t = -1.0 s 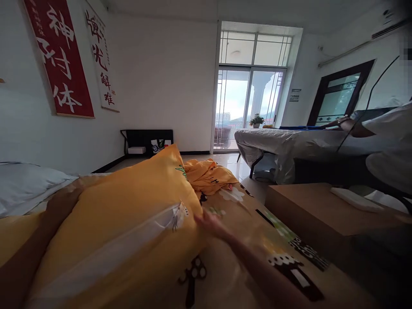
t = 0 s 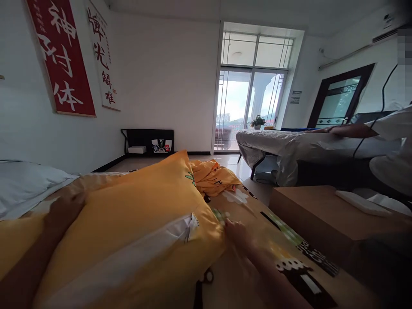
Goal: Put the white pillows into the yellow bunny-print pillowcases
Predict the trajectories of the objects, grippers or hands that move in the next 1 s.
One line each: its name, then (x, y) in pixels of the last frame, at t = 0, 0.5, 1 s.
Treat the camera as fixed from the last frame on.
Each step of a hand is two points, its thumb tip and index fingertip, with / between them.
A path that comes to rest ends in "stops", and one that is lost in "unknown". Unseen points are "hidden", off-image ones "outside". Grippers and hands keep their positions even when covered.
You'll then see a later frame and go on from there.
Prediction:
white pillow: (135, 251) (129, 245) (124, 242)
right hand: (224, 222)/(225, 225) (167, 260)/(168, 230) (198, 265)/(198, 258)

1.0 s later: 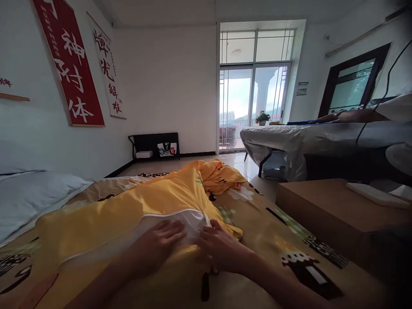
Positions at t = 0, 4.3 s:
yellow bunny-print pillowcase: (148, 219) (147, 230)
white pillow: (135, 236) (136, 252)
left hand: (170, 247)/(185, 238) (213, 281)/(219, 268)
right hand: (202, 256)/(202, 250) (246, 277)/(250, 291)

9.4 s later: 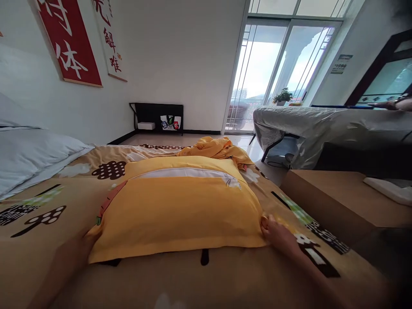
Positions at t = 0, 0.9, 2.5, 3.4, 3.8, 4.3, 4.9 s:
yellow bunny-print pillowcase: (180, 206) (178, 207) (180, 205) (180, 209) (184, 210) (183, 203) (185, 195)
white pillow: (183, 173) (181, 173) (181, 176) (184, 179) (187, 181) (184, 170) (186, 154)
right hand: (264, 225)/(266, 227) (271, 188)/(271, 183) (234, 175)/(237, 173) (201, 185)/(201, 182) (213, 185)/(216, 187) (222, 169)/(227, 173) (237, 141)/(233, 148)

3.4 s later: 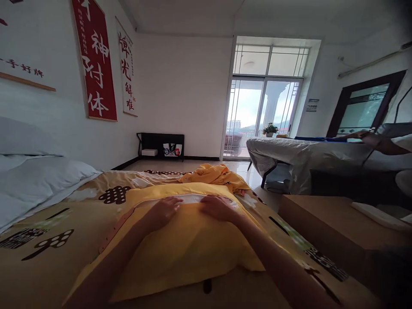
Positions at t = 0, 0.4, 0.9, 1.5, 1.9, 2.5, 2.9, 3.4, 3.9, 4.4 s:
yellow bunny-print pillowcase: (183, 230) (187, 233) (186, 225) (188, 215) (190, 235) (190, 232) (188, 228) (190, 233) (180, 231) (193, 226)
white pillow: (188, 199) (190, 202) (188, 192) (190, 178) (194, 205) (191, 203) (190, 198) (194, 203) (184, 200) (191, 201)
left hand: (178, 206)/(183, 202) (170, 206)/(168, 211) (155, 192)/(153, 197) (146, 165)/(146, 162) (154, 200)/(153, 204) (153, 210)/(152, 210) (181, 214)/(186, 210) (182, 214)/(181, 217) (145, 204)/(144, 204) (143, 211)/(137, 221)
right hand: (202, 207)/(202, 204) (213, 207)/(216, 210) (219, 192)/(224, 196) (229, 168)/(227, 173) (228, 200)/(234, 210) (230, 210)/(231, 215) (194, 223)/(194, 209) (215, 213)/(219, 219) (216, 216)/(218, 217) (157, 228)/(158, 223)

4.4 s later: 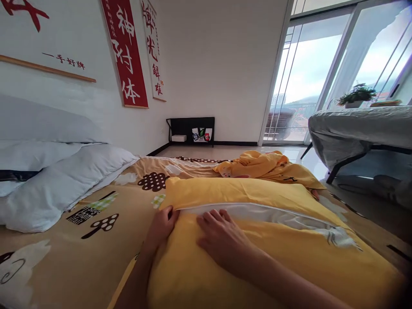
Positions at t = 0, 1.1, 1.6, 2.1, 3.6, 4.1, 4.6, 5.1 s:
yellow bunny-print pillowcase: (248, 240) (237, 238) (228, 238) (261, 232) (250, 244) (254, 241) (265, 237) (272, 236)
white pillow: (254, 213) (244, 217) (226, 211) (253, 210) (242, 219) (245, 215) (242, 211) (251, 210)
left hand: (180, 209)/(174, 219) (171, 218)/(168, 223) (170, 211)/(168, 218) (192, 201)/(191, 193) (332, 264)/(344, 250) (336, 258)/(339, 248) unknown
right hand: (200, 240)/(201, 232) (179, 242)/(172, 240) (282, 228)/(277, 230) (325, 224)/(333, 240) (345, 235)/(368, 253) (338, 237)/(358, 253) (354, 230)/(367, 242) (352, 222)/(364, 238)

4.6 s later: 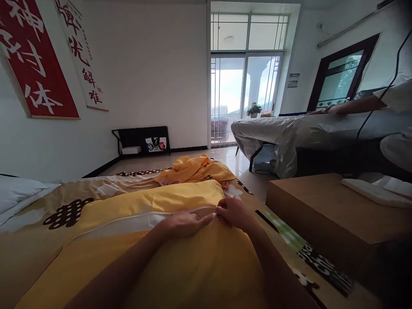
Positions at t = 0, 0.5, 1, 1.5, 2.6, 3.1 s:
yellow bunny-print pillowcase: (158, 243) (158, 241) (160, 242) (158, 243) (164, 242) (168, 239)

